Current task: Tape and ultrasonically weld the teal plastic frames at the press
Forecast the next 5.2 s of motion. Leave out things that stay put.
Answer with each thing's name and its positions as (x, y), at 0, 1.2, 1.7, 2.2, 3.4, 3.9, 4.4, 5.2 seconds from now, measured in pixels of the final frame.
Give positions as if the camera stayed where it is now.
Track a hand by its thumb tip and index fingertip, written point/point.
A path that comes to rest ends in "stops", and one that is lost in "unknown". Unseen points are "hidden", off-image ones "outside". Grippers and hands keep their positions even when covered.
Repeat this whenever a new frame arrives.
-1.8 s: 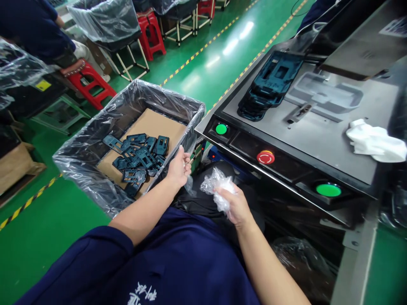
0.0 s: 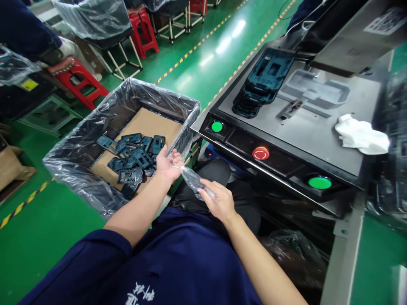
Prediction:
crumpled wad of clear plastic film: hidden (225, 191) (211, 180) (219, 185) (211, 196) (211, 187) (212, 181) (211, 179)
small clear plastic bag: (193, 180) (205, 167) (207, 160) (213, 168) (207, 165) stops
left hand: (167, 145)/(174, 150) (199, 168)/(197, 172) (206, 167)/(208, 169) unknown
right hand: (201, 188)/(200, 183) (244, 166)/(235, 180) (208, 181)/(213, 175) (215, 179)/(218, 178) (209, 183)/(207, 179) (219, 182)/(210, 178) (208, 184)/(208, 174) (208, 186)/(208, 177)

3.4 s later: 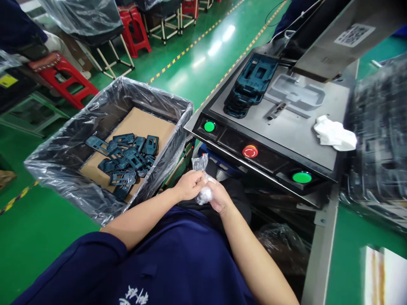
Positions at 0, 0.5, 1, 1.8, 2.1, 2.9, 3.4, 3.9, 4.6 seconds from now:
crumpled wad of clear plastic film: (205, 194) (205, 185) (206, 180) (205, 178) (208, 178) (205, 177) (206, 182) (209, 177) (210, 176)
small clear plastic bag: (200, 164) (200, 167) (203, 167) (202, 166) (203, 168) (203, 170) (203, 183) (209, 176) (208, 174)
left hand: (205, 182)/(204, 185) (203, 189)/(204, 180) (198, 190)/(202, 191) (197, 184)/(199, 180) (201, 190)/(206, 186) (199, 183)/(198, 177) (202, 188)/(199, 181) (205, 195)/(210, 191) (204, 191)/(203, 183)
right hand: (202, 181)/(201, 178) (212, 180)/(203, 176) (201, 182)/(202, 173) (202, 184)/(201, 176) (205, 182)/(204, 177) (205, 183)/(203, 180) (206, 187)/(209, 175) (209, 181)/(214, 179) (208, 184)/(211, 169)

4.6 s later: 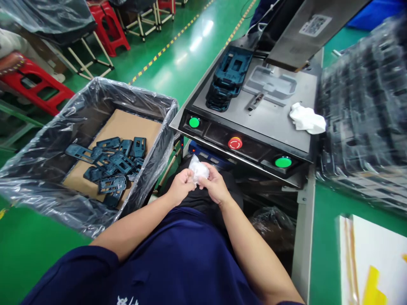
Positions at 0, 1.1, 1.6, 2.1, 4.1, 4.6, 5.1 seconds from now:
crumpled wad of clear plastic film: (200, 171) (217, 183) hidden hidden hidden hidden hidden
small clear plastic bag: (198, 169) (217, 183) hidden hidden hidden hidden hidden
stack of teal plastic frames: hidden hidden hidden hidden (139, 174) (125, 165) hidden
left hand: (196, 187)/(194, 179) (200, 208)/(208, 209) (197, 200)/(200, 195) (194, 188)/(196, 185) (139, 168)/(141, 170) (126, 163)/(123, 162) unknown
right hand: (199, 180)/(200, 165) (216, 184)/(222, 182) unknown

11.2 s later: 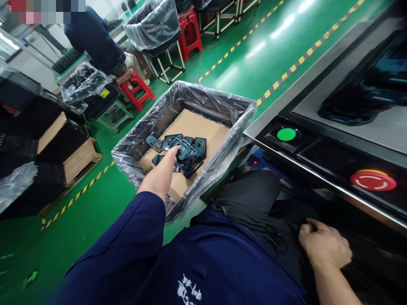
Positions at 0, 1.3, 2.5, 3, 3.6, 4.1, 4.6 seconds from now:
stack of teal plastic frames: (184, 152) (181, 172) (182, 179) (172, 163) (265, 213) (251, 212) (256, 224)
left hand: (182, 144)/(183, 148) (176, 179)/(185, 162) (176, 185)/(184, 171) (174, 160)/(167, 148) (267, 200)/(274, 199) (253, 203)/(255, 205) (255, 215)/(257, 215)
right hand: (309, 222)/(308, 221) (310, 223)/(309, 222) (309, 223)/(308, 222) (314, 227)/(310, 221) (297, 220)/(281, 194) (268, 213)/(266, 205) (282, 222)/(273, 202)

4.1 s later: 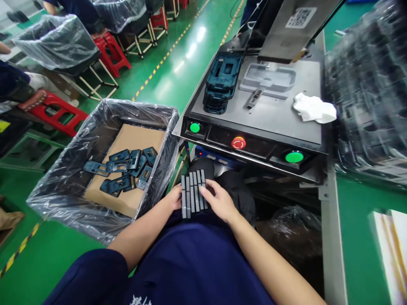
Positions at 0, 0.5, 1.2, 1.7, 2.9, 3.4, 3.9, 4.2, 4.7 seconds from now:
stack of teal plastic frames: (194, 193) (199, 201) (199, 200) (197, 200) (197, 199) (197, 195) stops
left hand: (193, 185)/(197, 186) (197, 194)/(201, 193) (198, 193)/(201, 192) (196, 192)/(202, 193) (195, 192)/(201, 186) (190, 202)/(201, 179) (188, 202)/(198, 182) (183, 196)/(185, 184) unknown
right hand: (200, 188)/(202, 183) (208, 190)/(204, 178) (200, 188)/(199, 178) (196, 189)/(197, 179) (194, 208)/(209, 171) (196, 206)/(201, 177) (196, 207)/(199, 178) (198, 210)/(197, 180) (208, 212)/(196, 196)

